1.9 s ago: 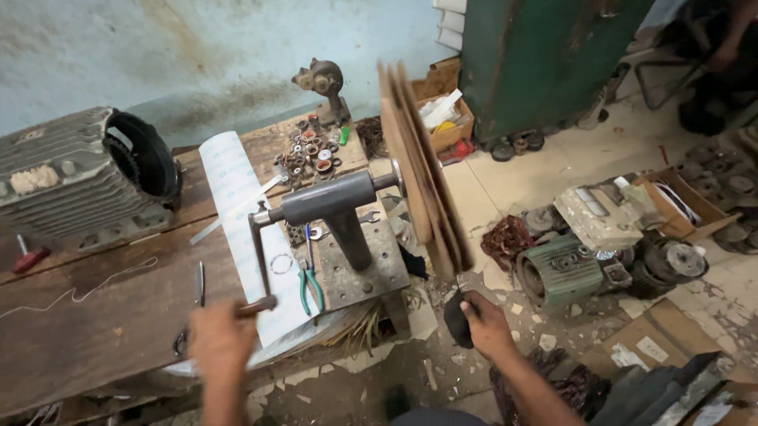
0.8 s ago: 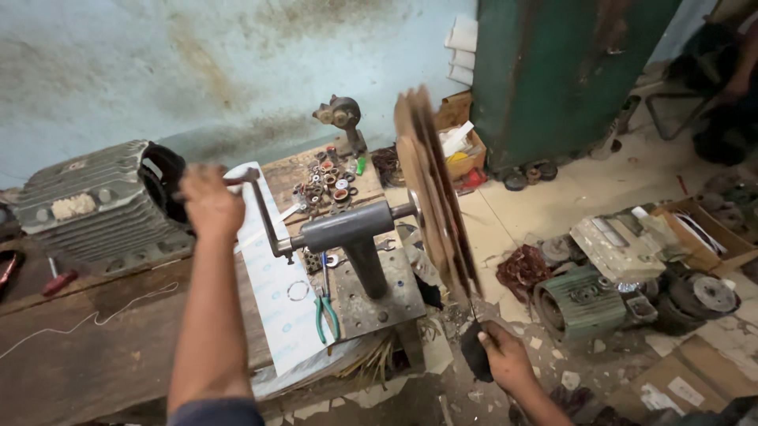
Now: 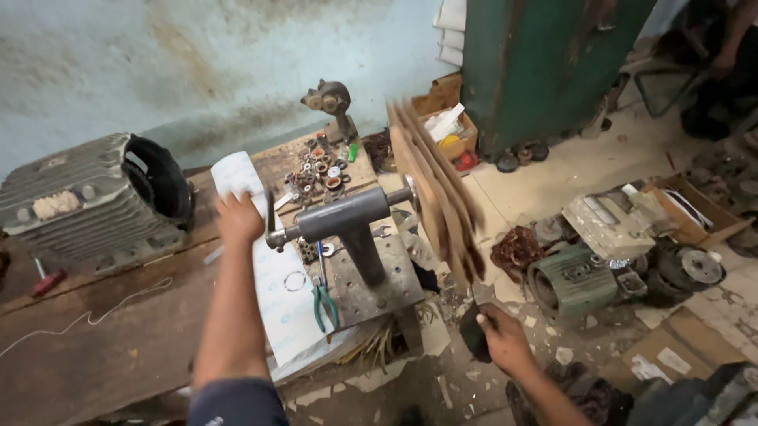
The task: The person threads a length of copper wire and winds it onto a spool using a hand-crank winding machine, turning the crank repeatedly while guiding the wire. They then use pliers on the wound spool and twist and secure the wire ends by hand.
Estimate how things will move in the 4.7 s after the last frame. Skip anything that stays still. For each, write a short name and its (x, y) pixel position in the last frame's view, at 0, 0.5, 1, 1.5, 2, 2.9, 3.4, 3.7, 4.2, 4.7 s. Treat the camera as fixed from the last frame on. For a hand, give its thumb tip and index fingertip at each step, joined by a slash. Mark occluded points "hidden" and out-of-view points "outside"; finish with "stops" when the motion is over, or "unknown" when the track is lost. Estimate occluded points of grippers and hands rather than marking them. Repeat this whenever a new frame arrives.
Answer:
metal crank handle: (271, 214) (246, 226) (275, 277) (269, 241) (248, 212) (261, 209) (248, 245) (271, 243) (247, 216) (271, 278)
wooden winding spool: (435, 192) (432, 166) (435, 186) (437, 180) (429, 171) (433, 182) (444, 178) (441, 197) (429, 173) (441, 198)
black cloth pad: (474, 333) (477, 339) (478, 342) (478, 343) (480, 343) (480, 345) (482, 353) stops
copper wire: (471, 292) (469, 276) (474, 298) (471, 277) (473, 285) (476, 298) (474, 284) (475, 297) (476, 291) (480, 310)
left hand: (253, 194)/(247, 181) (195, 216)/(183, 221) (267, 334)/(253, 324) (292, 255)/(272, 246) (200, 191)/(189, 186) (242, 191)/(221, 174) (196, 252)/(188, 264) (279, 229)/(261, 207) (196, 201)/(187, 197) (250, 333)/(238, 328)
right hand: (481, 315)/(480, 313) (484, 320)/(483, 315) (484, 323)/(483, 321) (484, 325)/(482, 322) (485, 324)/(486, 317) (485, 326)/(485, 321) (490, 336)/(489, 329) (487, 336)/(487, 331) stops

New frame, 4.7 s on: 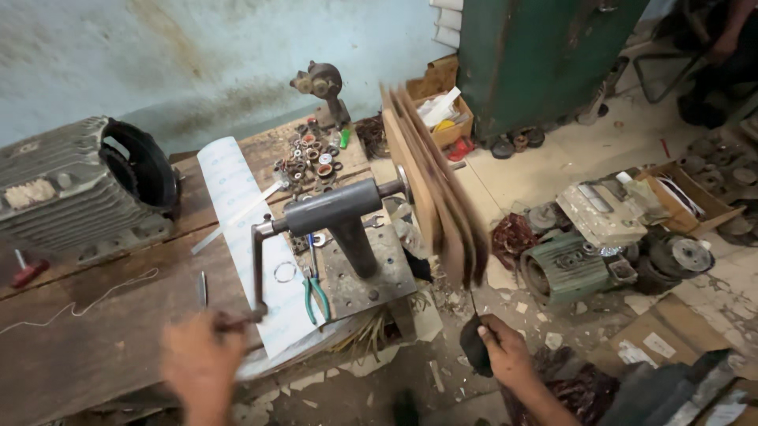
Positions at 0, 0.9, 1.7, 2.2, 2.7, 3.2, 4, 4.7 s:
metal crank handle: (258, 270) (228, 211) (234, 196) (242, 262) (267, 254) (255, 208) (247, 197) (261, 223)
wooden winding spool: (434, 187) (421, 155) (419, 167) (433, 195) (418, 171) (424, 185) (423, 169) (430, 167)
black cloth pad: (475, 346) (475, 342) (471, 338) (473, 346) (470, 348) (471, 343) (479, 359) (520, 417)
copper wire: (473, 301) (465, 277) (467, 291) (471, 297) (466, 295) (468, 297) (473, 300) (497, 310)
left hand: (238, 327)/(225, 322) (171, 191)/(156, 204) (184, 171)/(170, 164) (204, 307)/(197, 306) (292, 293)/(274, 283) (254, 195)/(235, 175) (237, 178)/(213, 151) (272, 229)/(254, 203)
right hand: (482, 328)/(480, 326) (481, 325)/(478, 325) (480, 321)/(478, 315) (482, 328)/(481, 323) (477, 331)/(477, 324) (478, 328)/(476, 323) (489, 343)/(486, 335) (540, 408)/(539, 387)

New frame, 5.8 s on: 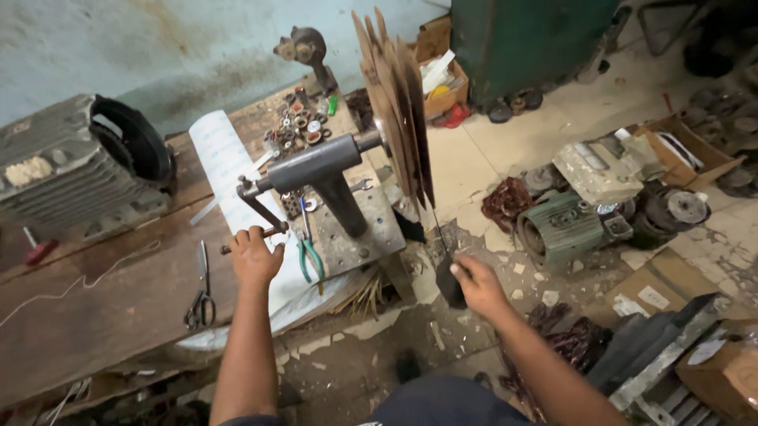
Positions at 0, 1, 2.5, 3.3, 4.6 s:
metal crank handle: (262, 209) (247, 175) (247, 200) (262, 223) (248, 204)
wooden winding spool: (397, 116) (410, 141) (417, 138) (402, 136) (417, 129)
black cloth pad: (450, 282) (451, 303) (457, 311) stops
copper wire: (439, 230) (447, 261) (446, 248) (448, 258) (445, 243)
left hand: (283, 243)/(262, 229) (256, 202)/(221, 150) (280, 216)/(241, 183) (281, 263)/(262, 254) (276, 215)/(253, 207)
right hand: (452, 266)/(454, 256) (456, 287)/(456, 281) (461, 294)/(461, 289) stops

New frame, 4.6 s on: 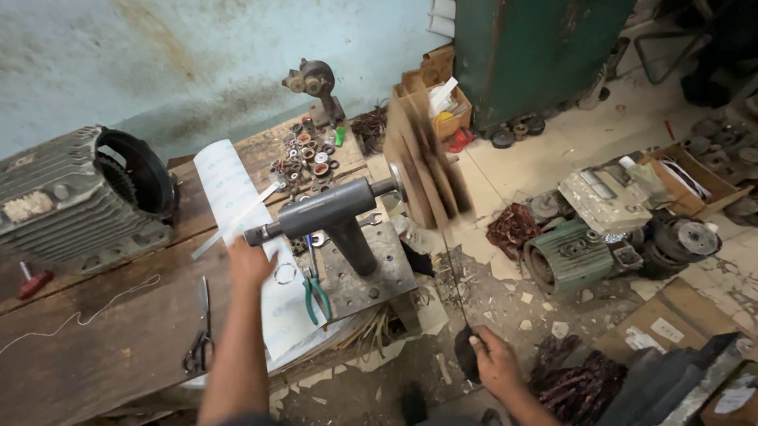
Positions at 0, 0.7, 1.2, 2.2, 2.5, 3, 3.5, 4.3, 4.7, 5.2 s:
metal crank handle: (252, 238) (265, 245) (246, 205) (259, 274) (232, 199) (248, 267) (263, 240) (263, 240) (226, 223) (263, 277)
wooden winding spool: (425, 162) (421, 157) (426, 169) (429, 175) (417, 161) (430, 188) (422, 155) (426, 157) (416, 151) (423, 173)
black cloth pad: (467, 354) (474, 357) (472, 358) (477, 356) (475, 360) (479, 366) (471, 357) stops
copper wire: (455, 279) (462, 282) (466, 302) (472, 304) (465, 306) (472, 309) (459, 281) (464, 278) (464, 298) (467, 310)
left hand: (281, 249)/(257, 241) (292, 272)/(265, 256) (236, 197)/(216, 173) (249, 335)/(240, 325) (189, 181)/(171, 170) (220, 318)/(206, 316) (285, 264)/(263, 248) (288, 270)/(262, 250) (172, 221)/(163, 226) (262, 323)/(250, 324)
right hand: (472, 338)/(472, 331) (482, 341)/(482, 336) (479, 343)/(479, 337) (483, 340)/(483, 336) (480, 344)/(480, 338) (489, 350)/(487, 347) (479, 341)/(479, 333) (482, 339)/(482, 332) (482, 345)/(481, 339) (481, 344)/(480, 339)

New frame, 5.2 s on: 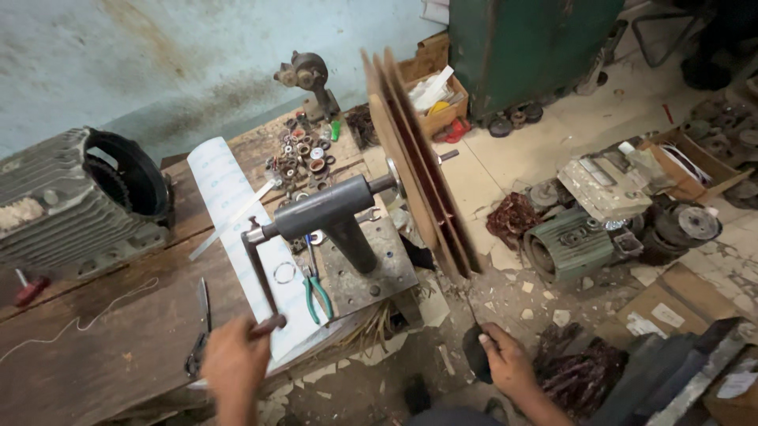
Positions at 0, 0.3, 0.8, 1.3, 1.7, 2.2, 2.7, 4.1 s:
metal crank handle: (262, 277) (222, 218) (252, 278) (254, 235) (223, 246) (265, 260) (248, 210) (248, 207)
wooden winding spool: (420, 166) (412, 147) (423, 175) (429, 166) (430, 158) (412, 162) (422, 172) (420, 169)
copper wire: (469, 303) (464, 292) (467, 302) (461, 288) (460, 282) (462, 295) stops
left hand: (263, 324)/(250, 325) (163, 192)/(149, 207) (249, 343)/(236, 334) (278, 236)/(248, 207) (174, 264)/(166, 269) (281, 295)/(267, 301) (246, 196)/(224, 176) (240, 199)/(205, 174)

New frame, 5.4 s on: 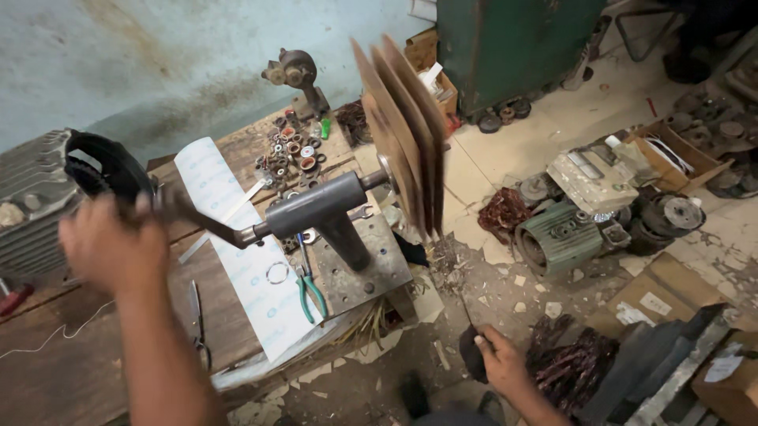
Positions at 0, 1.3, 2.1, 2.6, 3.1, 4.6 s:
metal crank handle: (210, 224) (242, 275) (234, 274) (243, 239) (210, 209) (217, 202)
wooden winding spool: (403, 140) (419, 173) (423, 179) (417, 151) (402, 151) (405, 151)
left hand: (149, 217)/(128, 215) (231, 340)/(217, 336) (209, 329)/(197, 330) (267, 242)/(242, 241) (159, 193)/(139, 187) (174, 186)/(141, 159)

